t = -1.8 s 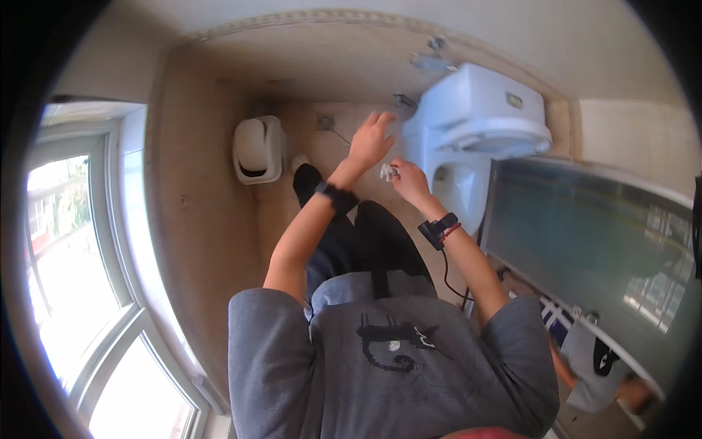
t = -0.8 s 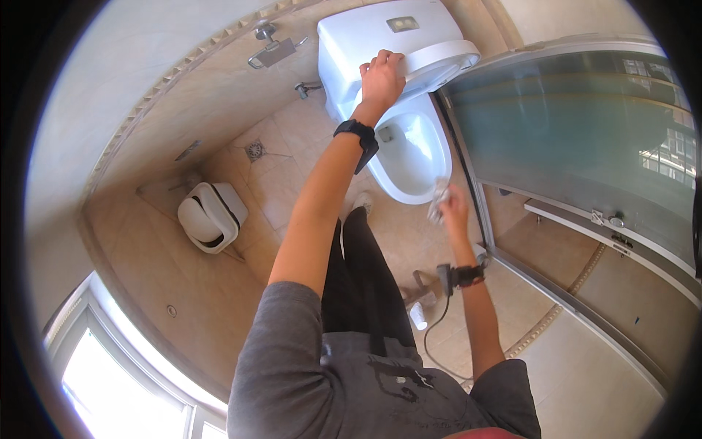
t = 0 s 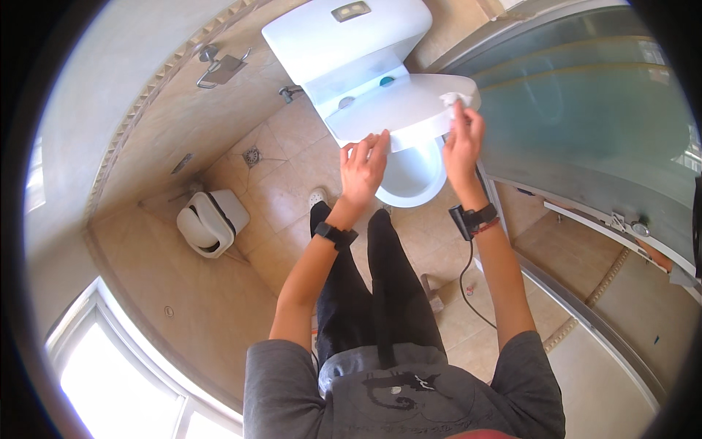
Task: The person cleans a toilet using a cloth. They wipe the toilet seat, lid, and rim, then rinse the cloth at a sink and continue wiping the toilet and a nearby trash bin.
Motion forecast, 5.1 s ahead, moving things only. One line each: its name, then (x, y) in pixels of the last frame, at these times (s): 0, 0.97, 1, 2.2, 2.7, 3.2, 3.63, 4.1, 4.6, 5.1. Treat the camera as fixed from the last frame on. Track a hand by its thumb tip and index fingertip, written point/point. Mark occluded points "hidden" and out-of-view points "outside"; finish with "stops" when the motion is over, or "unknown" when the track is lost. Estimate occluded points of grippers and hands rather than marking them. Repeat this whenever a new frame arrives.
small crumpled white cloth: (454, 103) (388, 129) (389, 131) (475, 120) (453, 91) (458, 103) (383, 128) (461, 88) (393, 84) (441, 45)
white toilet lid with seat: (404, 110) (413, 105) (413, 105) (415, 107) (410, 107) (406, 111) (410, 104) (405, 101) (393, 88) (374, 63)
left hand: (380, 155)/(387, 132) (377, 152)/(382, 127) (377, 152)/(381, 126) (373, 149)/(369, 131) (372, 149)/(369, 131) (377, 159)/(373, 141) (374, 154)/(369, 134) (374, 150)/(368, 128) (361, 127)/(350, 107) (353, 98)/(330, 72)
right hand: (456, 128)/(456, 102) (414, 143)/(398, 132) (413, 143)/(397, 133) (478, 111)/(468, 98) (453, 85)/(462, 79) (461, 105)/(461, 96) (396, 135)/(389, 123) (469, 94)/(468, 84) (403, 97)/(395, 83) (448, 49)/(452, 37)

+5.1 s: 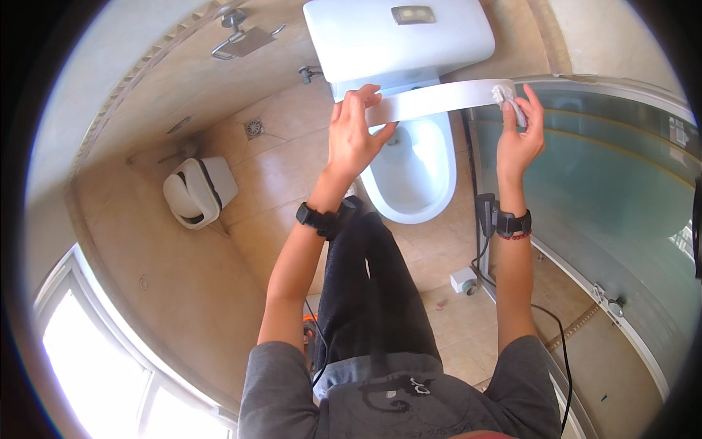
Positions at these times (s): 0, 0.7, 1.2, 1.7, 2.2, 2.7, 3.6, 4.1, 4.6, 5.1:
small crumpled white cloth: (505, 97) (451, 74) (504, 96) (479, 146) (491, 122) (501, 171) (436, 94) (467, 113) (507, 156) (468, 192)
white toilet lid with seat: (433, 100) (436, 94) (464, 116) (479, 125) (464, 148) (459, 142) (438, 149) (446, 147) (472, 149) (465, 154)
left hand: (390, 122)/(376, 87) (391, 120)/(386, 80) (459, 127)/(456, 90) (449, 138)/(449, 114) (442, 179)/(443, 170) (438, 181)/(437, 178) (438, 204)/(431, 206) (431, 189)/(425, 181) (455, 176)/(455, 164) (454, 177)/(465, 176)
right hand: (509, 104)/(519, 93) (464, 89)/(462, 73) (512, 103)/(515, 94) (482, 158)/(491, 144) (494, 125)/(493, 120) (502, 174)/(509, 168) (436, 93)/(434, 89) (469, 116)/(469, 109) (511, 159)/(514, 150) (476, 194)/(475, 185)

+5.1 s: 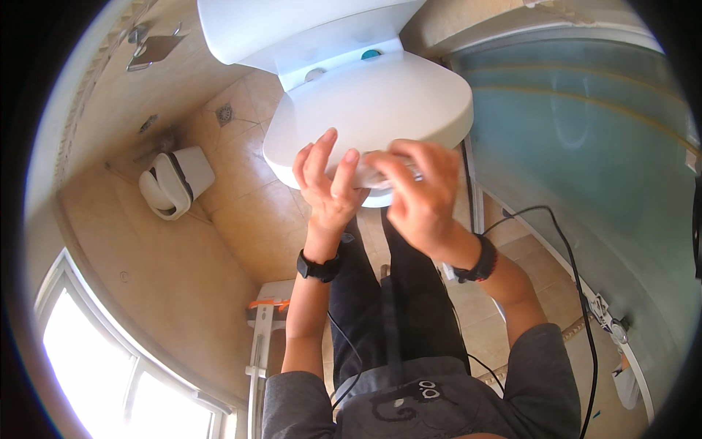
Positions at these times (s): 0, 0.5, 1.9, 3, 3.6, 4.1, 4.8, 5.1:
small crumpled white cloth: (375, 173) (452, 146) (451, 162) (307, 155) (321, 218) (286, 190) (389, 213) (402, 222)
white toilet lid with seat: (367, 119) (370, 124) (377, 131) (415, 123) (377, 108) (398, 118) (379, 127) (383, 131)
left hand: (364, 153)/(355, 151) (372, 162)/(357, 151) (374, 207)/(379, 177) (412, 210)/(391, 188) (393, 195)/(378, 182) (394, 192)/(379, 183) (388, 205)/(364, 214) (402, 218)/(402, 221)
right hand: (395, 175)/(381, 163) (467, 158)/(458, 135) (473, 162)/(447, 151) (301, 148)/(304, 156) (330, 210)/(320, 215) (284, 179)/(282, 186) (401, 206)/(385, 218) (413, 203)/(398, 212)

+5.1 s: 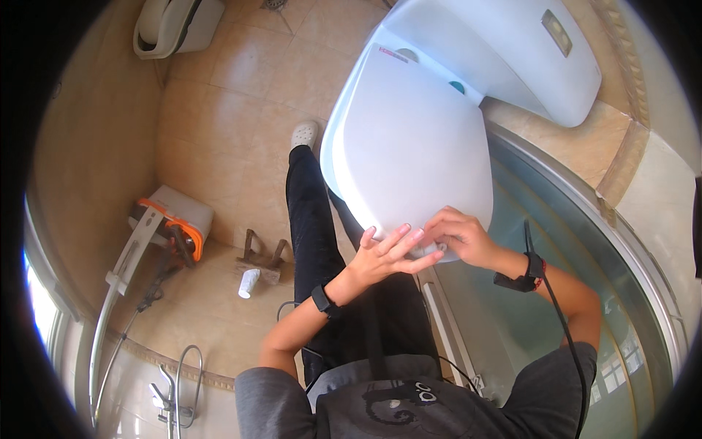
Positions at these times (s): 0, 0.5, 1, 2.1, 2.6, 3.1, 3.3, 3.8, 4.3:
small crumpled white cloth: (423, 248) (387, 92) (372, 130) (458, 192) (450, 205) (478, 168) (504, 136) (562, 163) (507, 152)
white toilet lid with seat: (417, 148) (396, 168) (382, 167) (424, 34) (427, 31) (605, 180) stops
left hand: (418, 242)/(442, 254) (399, 247)/(417, 240) (370, 247)/(382, 241) (519, 22)/(558, 14) (514, 5)/outside (444, 181)/(459, 160) (444, 184)/(454, 163) (535, 158)/(546, 144) (502, 152)/(506, 144)
right hand: (441, 239)/(430, 240) (398, 92)/(392, 86) (383, 132)/(376, 128) (464, 196)/(462, 189) (457, 207)/(455, 202) (483, 170)/(484, 162) (509, 142)/(515, 133) (561, 162)/(567, 152) (513, 163)/(514, 149)

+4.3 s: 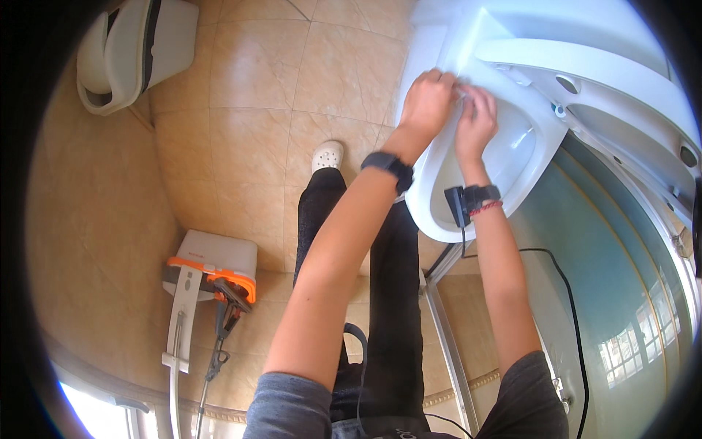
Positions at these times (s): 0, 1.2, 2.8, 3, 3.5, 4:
small crumpled white cloth: (460, 92) (423, 175) (482, 230) (478, 226) (442, 226) (442, 226)
left hand: (452, 93)/(453, 86) (420, 188)/(419, 183) (432, 234)/(430, 230) (433, 233)/(432, 229) (429, 231)/(429, 224) (429, 228)/(426, 225)
right hand: (470, 101)/(464, 88) (437, 187)/(432, 181) (483, 230)/(485, 225) (479, 225)/(482, 219) (446, 227)/(450, 224) (447, 227)/(449, 220)

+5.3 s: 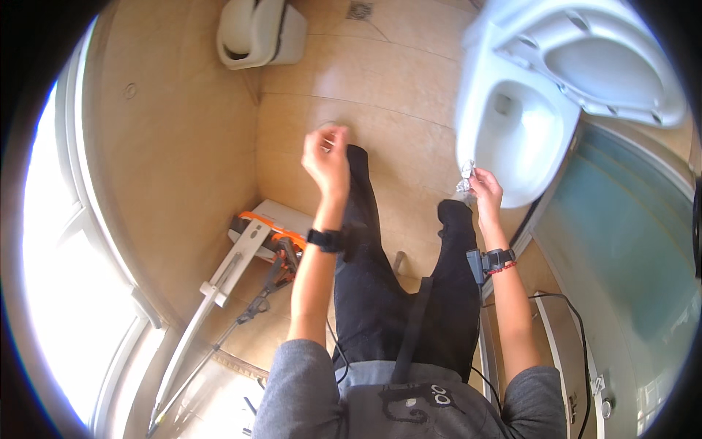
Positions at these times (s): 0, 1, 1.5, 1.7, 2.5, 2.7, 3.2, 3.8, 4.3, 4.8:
small crumpled white cloth: (466, 179) (426, 102) (407, 87) (408, 86) (424, 136) (475, 206) (448, 200) (456, 185) (451, 197) (418, 114)
left hand: (345, 133)/(340, 134) (341, 64)/(334, 48) (345, 57)/(348, 46) (345, 55)/(345, 41) (335, 216)/(332, 205) (336, 146)/(326, 131) (345, 67)/(340, 64) (339, 70)/(347, 58) (329, 44)/(331, 41) (368, 122)/(367, 107)
right hand: (473, 177)/(473, 171) (436, 99)/(437, 96) (415, 80)/(416, 79) (416, 82)/(416, 79) (432, 131)/(432, 127) (478, 201)/(478, 197) (451, 197)/(452, 192) (460, 182)/(460, 178) (455, 193)/(455, 189) (429, 114)/(427, 109)

